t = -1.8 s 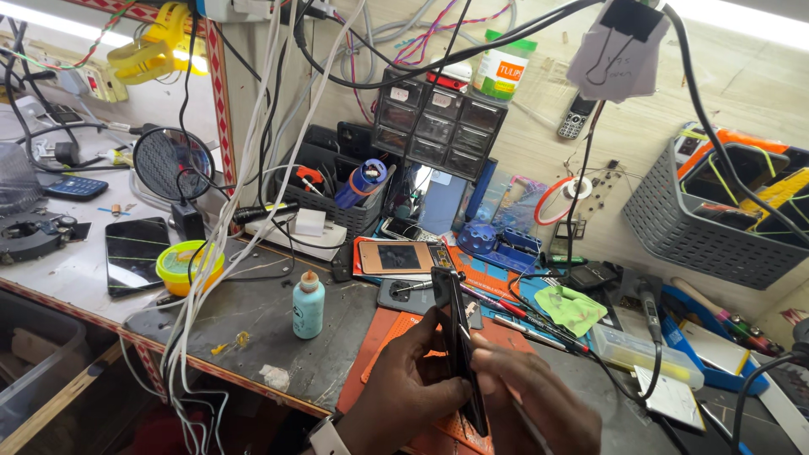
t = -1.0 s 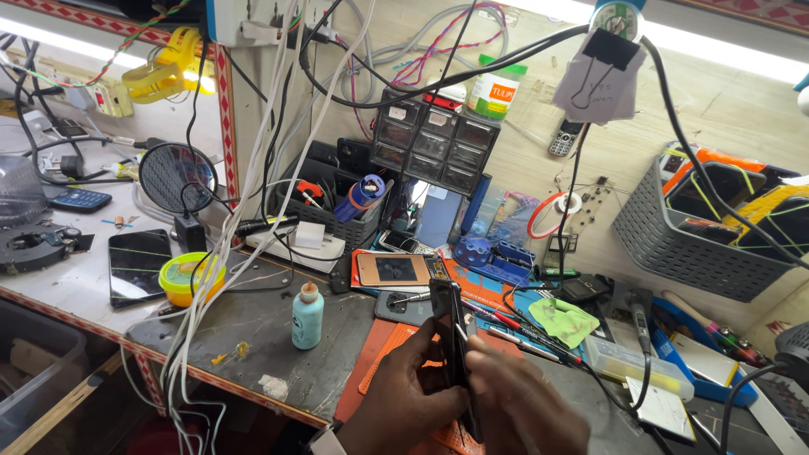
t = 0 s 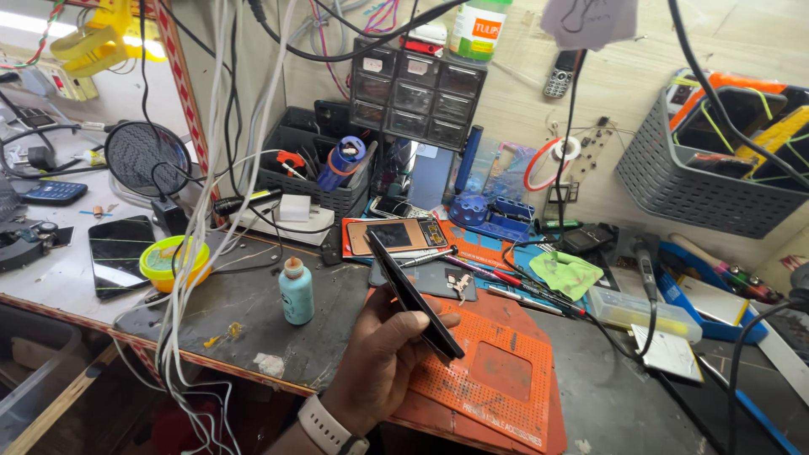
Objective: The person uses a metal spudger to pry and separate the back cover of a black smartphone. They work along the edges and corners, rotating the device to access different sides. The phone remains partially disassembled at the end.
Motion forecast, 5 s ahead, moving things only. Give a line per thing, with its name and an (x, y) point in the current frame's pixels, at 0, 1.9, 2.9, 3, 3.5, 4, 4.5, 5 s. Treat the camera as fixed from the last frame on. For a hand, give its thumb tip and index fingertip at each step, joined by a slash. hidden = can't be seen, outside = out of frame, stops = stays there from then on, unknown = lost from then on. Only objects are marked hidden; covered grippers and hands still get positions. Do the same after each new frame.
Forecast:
black smartphone: (412, 293) (421, 295) (435, 315) (436, 315) (424, 310) (426, 312) (439, 309) (417, 312)
metal spudger: hidden hidden (520, 435) (522, 434) (522, 436) (505, 433) (527, 406) (493, 426)
left hand: (420, 313)/(419, 293) (431, 325)/(423, 284) (450, 350)/(430, 291) (446, 352)/(427, 285) (435, 341)/(430, 294) (437, 340)/(429, 297) (448, 340)/(450, 320) (427, 335)/(428, 293)

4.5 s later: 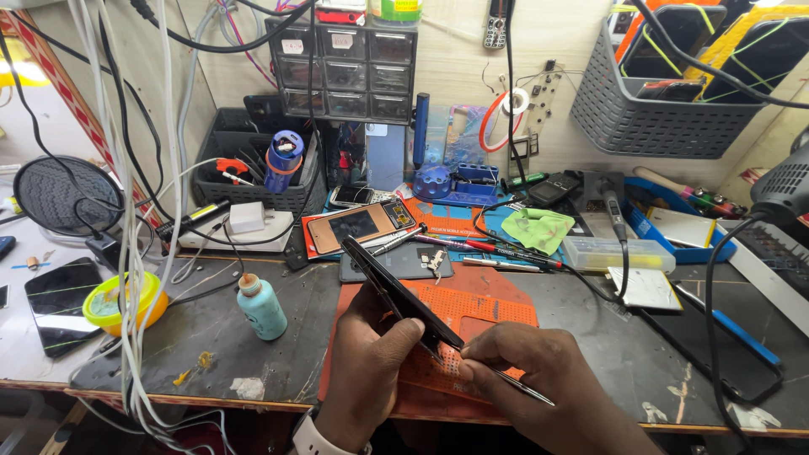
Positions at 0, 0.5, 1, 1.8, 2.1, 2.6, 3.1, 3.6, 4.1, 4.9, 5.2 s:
black smartphone: (401, 294) (380, 303) (386, 302) (405, 309) (402, 307) (409, 318) (413, 328) (401, 316) (403, 323) (427, 315) (454, 317)
metal spudger: (503, 375) (476, 401) (512, 379) (458, 357) (442, 346) (464, 349) (473, 360) (439, 353) (462, 357) (482, 338) (515, 343)
left hand: (415, 325)/(415, 303) (393, 324)/(389, 280) (394, 320)/(402, 296) (425, 351)/(375, 267) (437, 351)/(352, 262) (425, 362)/(352, 257) (429, 369)/(358, 260) (431, 351)/(351, 259) (429, 358)/(352, 260) (436, 331)/(373, 243) (452, 326)/(401, 228)
right hand: (459, 376)/(464, 366) (478, 427)/(477, 405) (515, 398)/(521, 377) (431, 345)/(425, 325) (437, 359)/(430, 336) (456, 351)/(443, 331) (459, 357)/(441, 347) (436, 384)/(422, 354) (446, 352)/(431, 341) (466, 335)/(452, 315) (498, 336)/(479, 319)

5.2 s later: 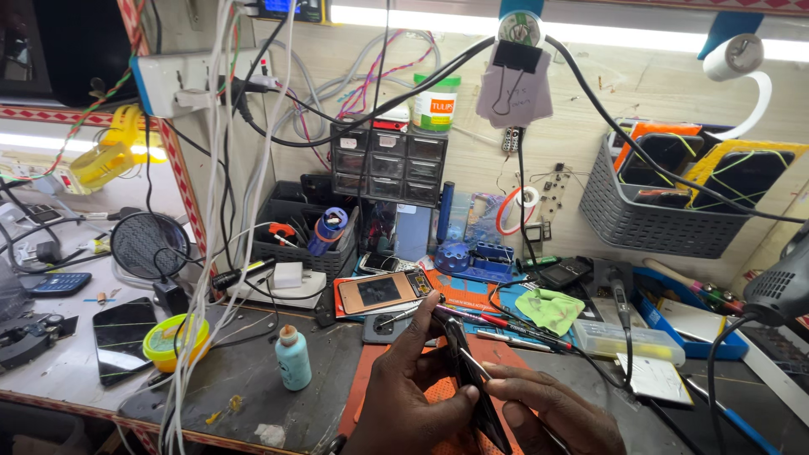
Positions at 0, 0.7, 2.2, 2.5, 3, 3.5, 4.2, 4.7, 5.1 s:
black smartphone: (471, 377) (473, 372) (462, 360) (474, 368) (486, 371) (491, 371) (488, 372) (483, 376) (482, 376)
metal spudger: (525, 407) (517, 412) (512, 417) (509, 408) (513, 403) (511, 402) (509, 398) stops
left hand: (469, 384)/(430, 293) (477, 381)/(446, 283) (466, 371)/(437, 276) (477, 386)/(454, 286) (493, 403)/(475, 293) (499, 402)/(481, 296) (496, 405)/(478, 296) (488, 410)/(473, 298) (487, 408)/(472, 302)
right hand: (510, 399)/(493, 382) (519, 411)/(516, 389) (529, 432)/(512, 392) (518, 422)/(503, 377) (510, 401)/(506, 387) stops

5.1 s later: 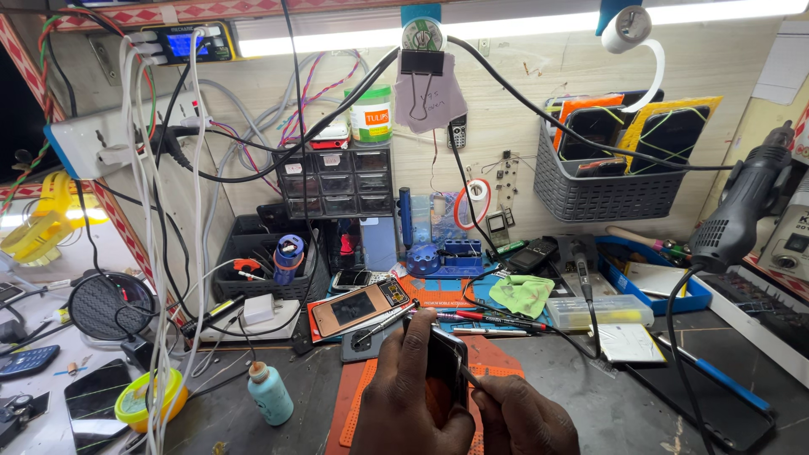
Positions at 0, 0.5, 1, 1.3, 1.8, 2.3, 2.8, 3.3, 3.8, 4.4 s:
black smartphone: (447, 375) (450, 374) (454, 376) (455, 373) (453, 375) (455, 372) (455, 376) (456, 374) (464, 377) (455, 375)
left hand: (459, 405)/(426, 306) (463, 401)/(426, 303) (465, 392)/(428, 308) (471, 394)/(431, 305) (459, 393)/(436, 305) (467, 391)/(437, 306) (461, 393)/(441, 307) (466, 391)/(438, 308) (470, 400)/(443, 308) (458, 395)/(433, 311)

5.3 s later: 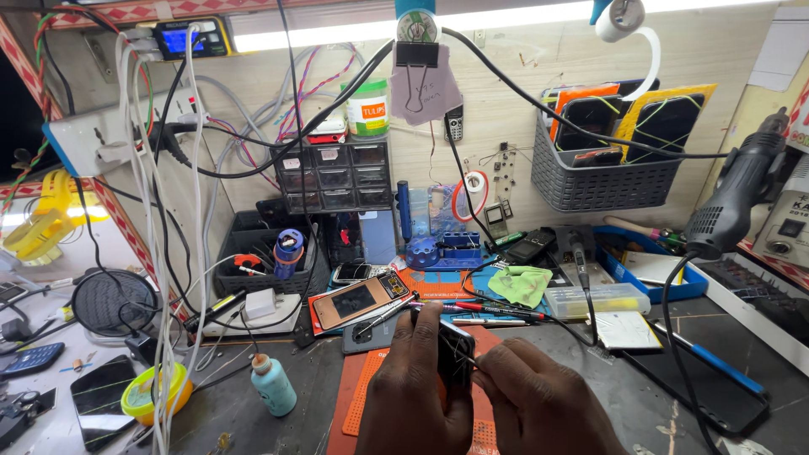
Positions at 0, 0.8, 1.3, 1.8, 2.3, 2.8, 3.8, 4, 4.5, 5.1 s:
metal spudger: (477, 365) (480, 374) (477, 371) (489, 374) (477, 376) (491, 397) (476, 394) (475, 390) (472, 390) (470, 380)
left hand: (460, 378)/(429, 301) (455, 376)/(399, 302) (458, 364)/(402, 305) (462, 360)/(406, 308) (463, 366)/(407, 311) (466, 369)/(410, 303) (461, 365)/(401, 308) (457, 363)/(400, 308) (458, 365)/(403, 309) (441, 359)/(406, 303)
right hand: (481, 378)/(490, 377) (473, 375)/(501, 378) (475, 378)/(500, 388) (488, 379)/(516, 383) (473, 375)/(484, 365) (482, 393)/(491, 386) (472, 403)/(481, 397) (474, 404)/(483, 397) (471, 402)/(483, 397) (483, 403)/(503, 403)

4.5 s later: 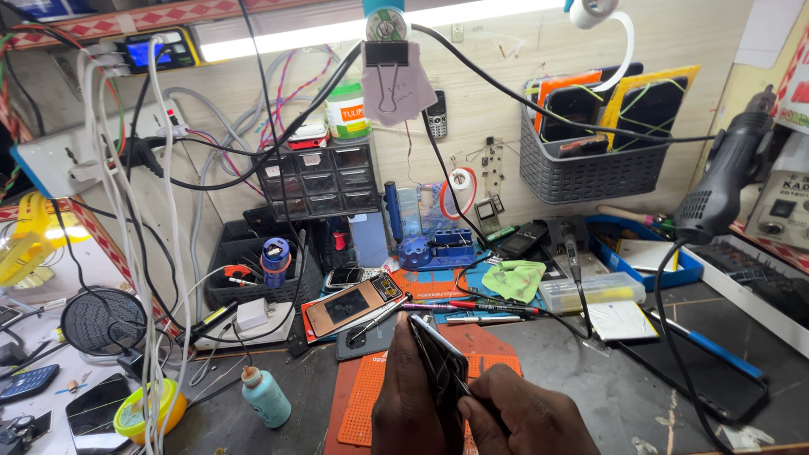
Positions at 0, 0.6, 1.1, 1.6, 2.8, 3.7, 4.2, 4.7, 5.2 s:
black smartphone: (441, 373) (437, 376) (400, 348) (397, 300) (412, 280) (388, 267) (394, 270) (379, 281) (382, 282)
metal spudger: (468, 393) (465, 384) (488, 358) (494, 369) stops
left hand: (451, 369)/(393, 315) (434, 364)/(396, 308) (389, 327)/(390, 300) (387, 288)/(392, 276) (394, 284)/(387, 303) (403, 297)/(406, 296) (407, 301)/(410, 301) (405, 309)/(402, 289) (411, 310)/(406, 294)
right hand: (467, 406)/(478, 400) (478, 406)/(499, 405) (489, 366)/(504, 363) (396, 335)/(393, 321) (424, 300)/(413, 288) (430, 306)/(420, 296) (431, 307)/(424, 300) stops

